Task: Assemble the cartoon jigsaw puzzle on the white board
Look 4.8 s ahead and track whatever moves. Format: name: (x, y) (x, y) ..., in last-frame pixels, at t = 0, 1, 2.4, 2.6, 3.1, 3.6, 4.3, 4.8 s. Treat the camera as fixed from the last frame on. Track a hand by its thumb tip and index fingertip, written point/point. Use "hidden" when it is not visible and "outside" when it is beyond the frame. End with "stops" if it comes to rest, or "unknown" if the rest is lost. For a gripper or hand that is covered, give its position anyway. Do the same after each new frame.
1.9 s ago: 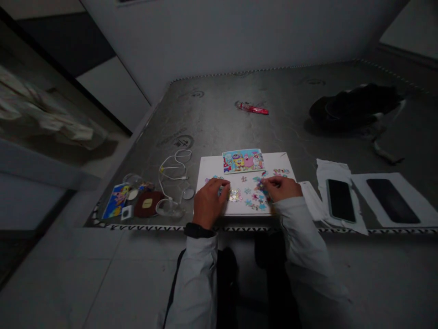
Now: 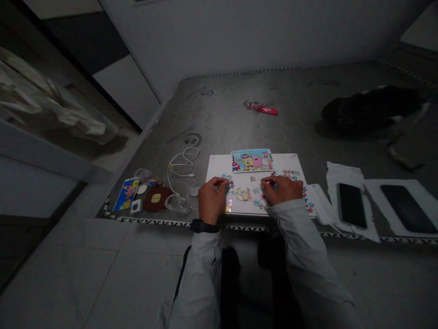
purple and blue jigsaw piece: (263, 182) (304, 185) (244, 186) (242, 185) (241, 188) stops
left hand: (227, 182)/(227, 182) (226, 180)/(227, 179) (241, 194)/(235, 187) (239, 187)/(238, 187) stops
right hand: (264, 183)/(262, 183) (304, 186)/(310, 190) (244, 185)/(247, 187) (243, 184)/(246, 186) (243, 185)/(245, 187) (245, 187)/(247, 190) stops

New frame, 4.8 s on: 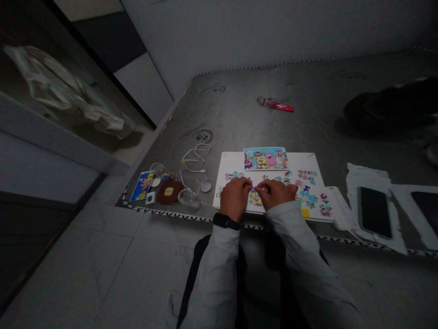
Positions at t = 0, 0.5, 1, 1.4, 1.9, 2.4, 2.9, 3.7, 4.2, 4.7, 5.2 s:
pink and purple jigsaw piece: hidden hidden hidden hidden hidden hidden hidden (228, 176) (227, 176) (244, 178) (249, 181)
left hand: (250, 187)/(252, 186) (240, 183)/(242, 182) (238, 186)/(237, 184) (249, 182)/(247, 178) (249, 183)/(247, 180) (244, 181)/(246, 178) (235, 179)/(236, 179) (224, 175)/(228, 175) (224, 175)/(228, 175) (243, 179)/(244, 179) (249, 183)/(249, 178)

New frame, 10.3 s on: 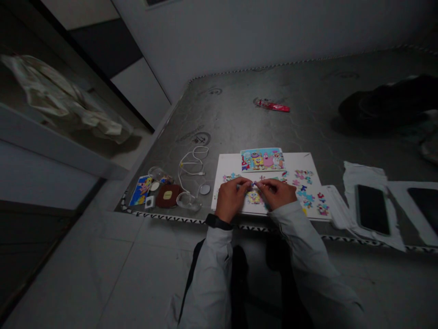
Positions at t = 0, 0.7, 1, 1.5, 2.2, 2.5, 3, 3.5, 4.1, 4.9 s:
light blue patterned jigsaw piece: hidden hidden hidden hidden hidden hidden hidden hidden (282, 183) (251, 189)
left hand: (249, 184)/(252, 185) (250, 183)/(254, 181) (251, 183)/(253, 181) (249, 189)/(250, 188) (250, 189)/(249, 188) (250, 190)/(249, 188) (250, 190)/(249, 188) (244, 185)/(244, 185) (235, 186)/(236, 184) (240, 185)/(240, 185)
right hand: (258, 183)/(258, 185) (255, 187)/(254, 190) (256, 186)/(255, 189) (259, 186)/(259, 190) (257, 185)/(258, 190) (256, 186)/(260, 191) (256, 186)/(256, 188) (265, 180)/(264, 181) (285, 177)/(285, 178) (253, 190)/(253, 190)

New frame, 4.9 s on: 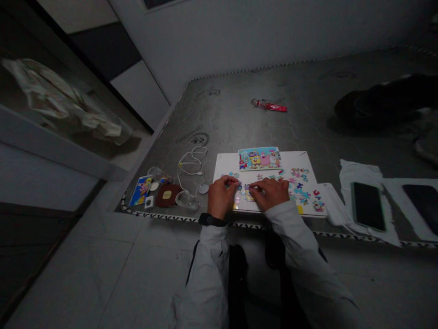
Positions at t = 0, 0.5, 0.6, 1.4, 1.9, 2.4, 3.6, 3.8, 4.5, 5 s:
left hand: (238, 184)/(238, 184) (241, 185)/(242, 184) (241, 185)/(242, 184) (232, 180)/(233, 180) (227, 181)/(228, 179) (228, 182)/(230, 179) (241, 183)/(243, 184) (236, 183)/(237, 184) (233, 181)/(233, 182) (222, 178)/(224, 177)
right hand: (251, 188)/(250, 188) (249, 190)/(248, 189) (249, 191)/(248, 188) (267, 179)/(266, 179) (270, 179)/(268, 179) (269, 180)/(268, 180) (254, 185)/(252, 184) (249, 191)/(249, 187) stops

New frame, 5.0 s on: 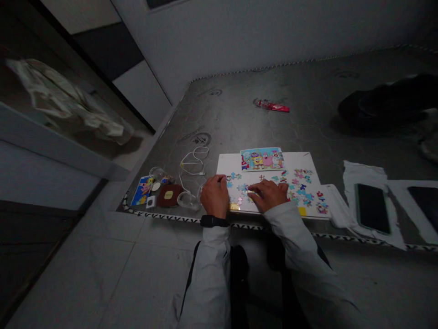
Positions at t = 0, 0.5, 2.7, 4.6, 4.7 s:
left hand: (224, 179)/(226, 178) (240, 180)/(237, 174) (249, 198)/(247, 187) (252, 202)/(250, 183) (253, 203)/(250, 184)

